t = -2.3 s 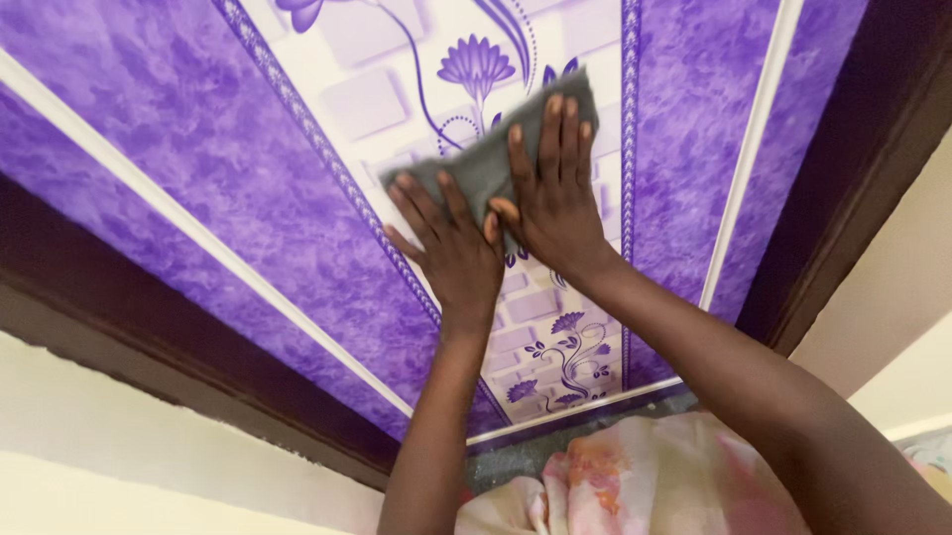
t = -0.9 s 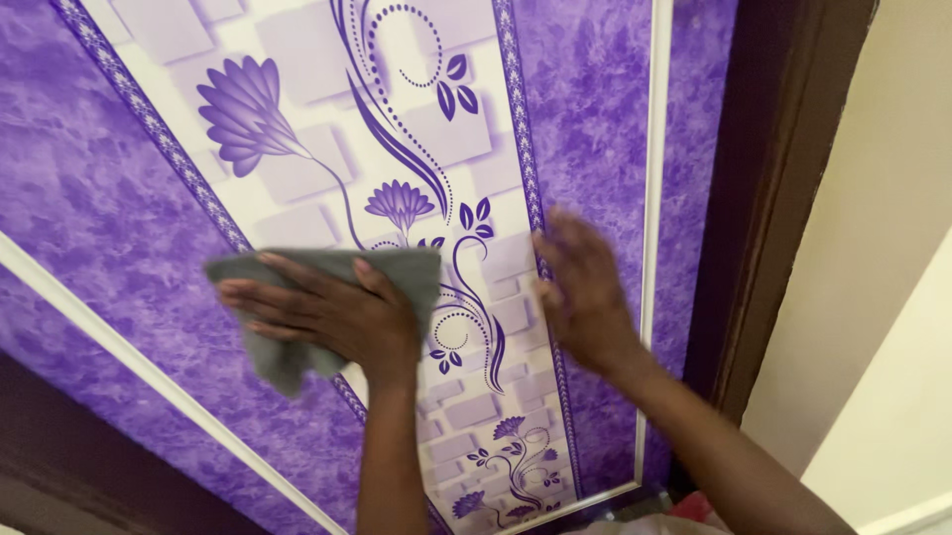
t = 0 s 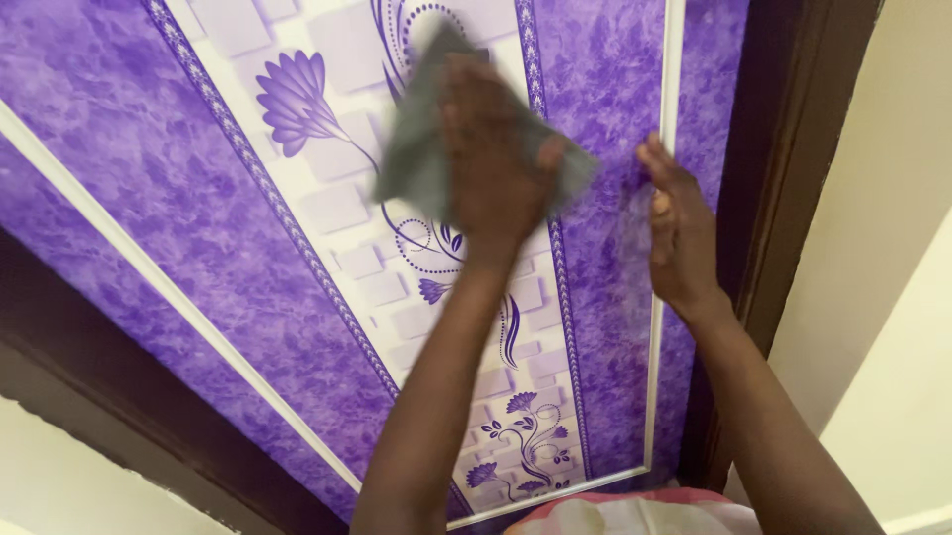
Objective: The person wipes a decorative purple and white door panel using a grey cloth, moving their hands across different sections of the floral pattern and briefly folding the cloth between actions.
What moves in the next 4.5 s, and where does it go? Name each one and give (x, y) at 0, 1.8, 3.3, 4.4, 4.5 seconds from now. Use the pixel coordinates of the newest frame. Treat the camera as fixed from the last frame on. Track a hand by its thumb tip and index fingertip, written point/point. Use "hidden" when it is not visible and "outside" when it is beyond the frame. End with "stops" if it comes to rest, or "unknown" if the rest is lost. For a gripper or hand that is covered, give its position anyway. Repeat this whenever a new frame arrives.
grey cloth: (473, 141) (501, 321) (487, 327) (258, 325) (259, 325)
left hand: (561, 148)/(488, 86) (541, 333)/(535, 285) (526, 329)/(506, 288) (301, 289)/(228, 286) (303, 286)/(233, 281)

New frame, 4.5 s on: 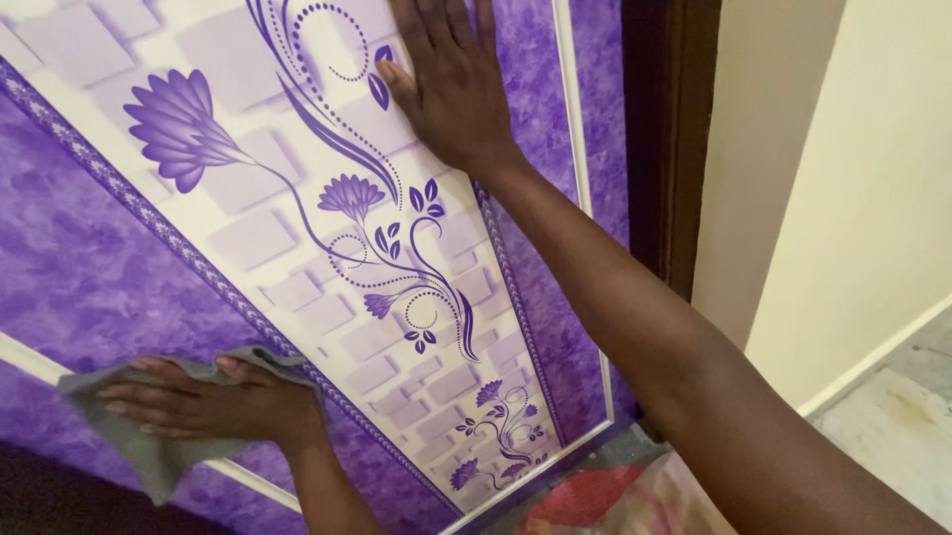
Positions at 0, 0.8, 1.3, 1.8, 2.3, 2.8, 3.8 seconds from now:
grey cloth: (178, 413) (238, 435) (275, 448) (268, 430) (416, 297) (132, 185) (465, 173)
left hand: (217, 357)/(134, 376) (271, 390)/(205, 388) (313, 407)/(259, 395) (311, 385)/(247, 381) (457, 294)/(437, 248) (121, 161)/(127, 155) (511, 179)/(507, 110)
right hand: (380, 66)/outside (428, 203)/(432, 141) (469, 270)/(468, 218) (432, 115)/(421, 48) (387, 65)/outside (396, 59)/outside (492, 12)/outside

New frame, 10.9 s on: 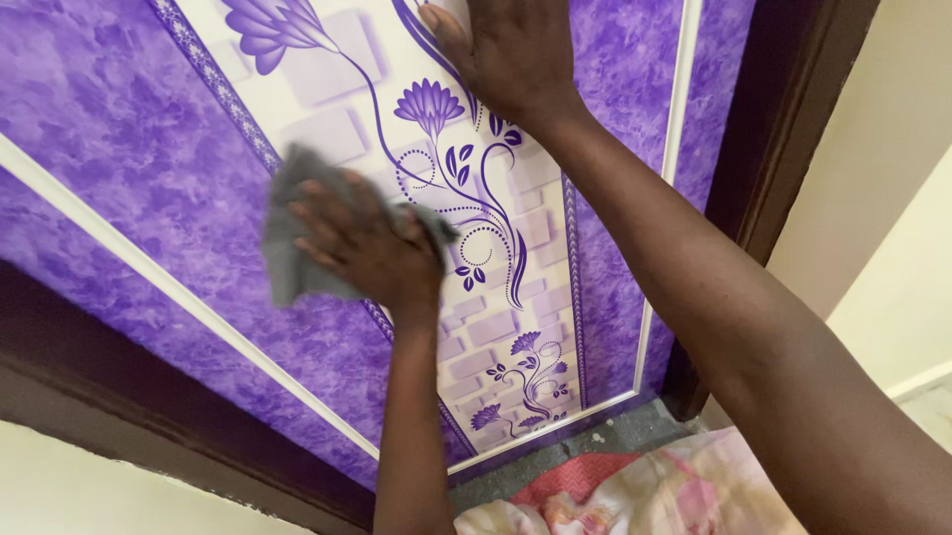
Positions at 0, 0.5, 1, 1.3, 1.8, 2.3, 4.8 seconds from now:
grey cloth: (342, 230) (533, 309) (219, 279) (220, 189) (434, 97) (271, 219) (322, 247)
left hand: (401, 214)/(345, 176) (540, 305)/(562, 285) (275, 237)/(195, 216) (299, 151)/(201, 115) (523, 109)/(486, 39) (350, 206)/(291, 172) (378, 226)/(318, 203)

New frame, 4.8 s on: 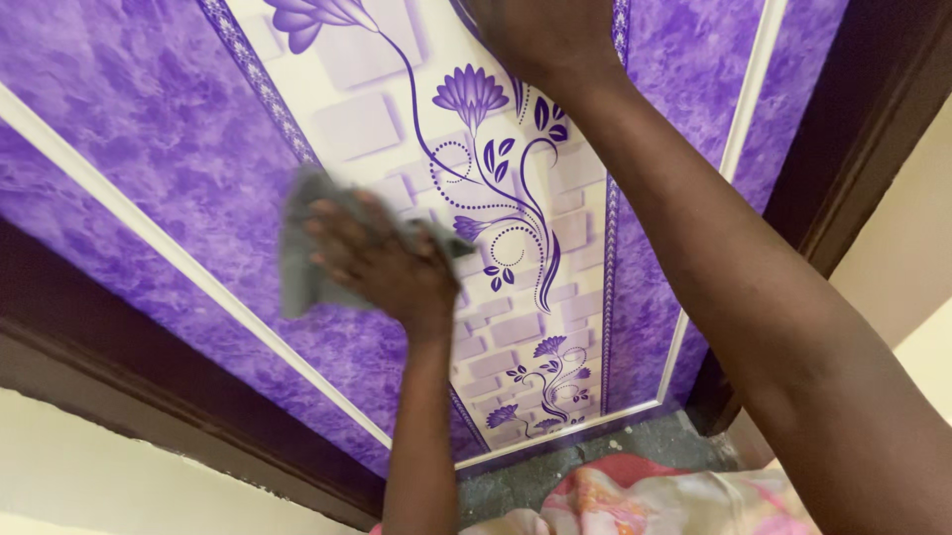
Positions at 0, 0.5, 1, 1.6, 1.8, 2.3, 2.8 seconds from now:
grey cloth: (357, 247) (573, 292) (281, 282) (303, 264) (337, 270) (354, 266) (329, 287)
left hand: (415, 226)/(355, 201) (592, 301)/(596, 256) (356, 261)/(285, 237) (359, 250)/(302, 228) (378, 256)/(324, 226) (398, 259)/(347, 228) (385, 271)/(338, 240)

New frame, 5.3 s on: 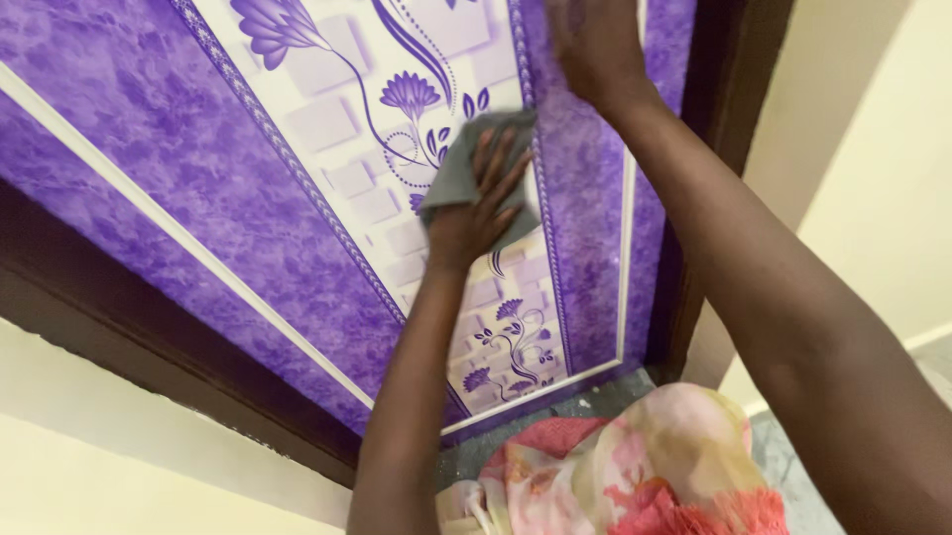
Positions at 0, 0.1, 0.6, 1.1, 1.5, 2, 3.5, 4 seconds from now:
grey cloth: (482, 181) (448, 207) (219, 264) (239, 242) (487, 253) (238, 107) (211, 248) (219, 257)
left hand: (522, 211)/(531, 150) (483, 234)/(483, 181) (289, 240)/(218, 219) (305, 199)/(233, 181) (526, 262)/(523, 221) (318, 99)/(247, 52) (270, 229)/(198, 206) (271, 239)/(199, 220)
right hand: (552, 11)/outside (539, 54)/(551, 10) (626, 48)/outside (579, 100)/(645, 54) (625, 90)/(687, 44) (689, 79)/(749, 28) (552, 150)/(633, 71) (552, 153)/(628, 74)

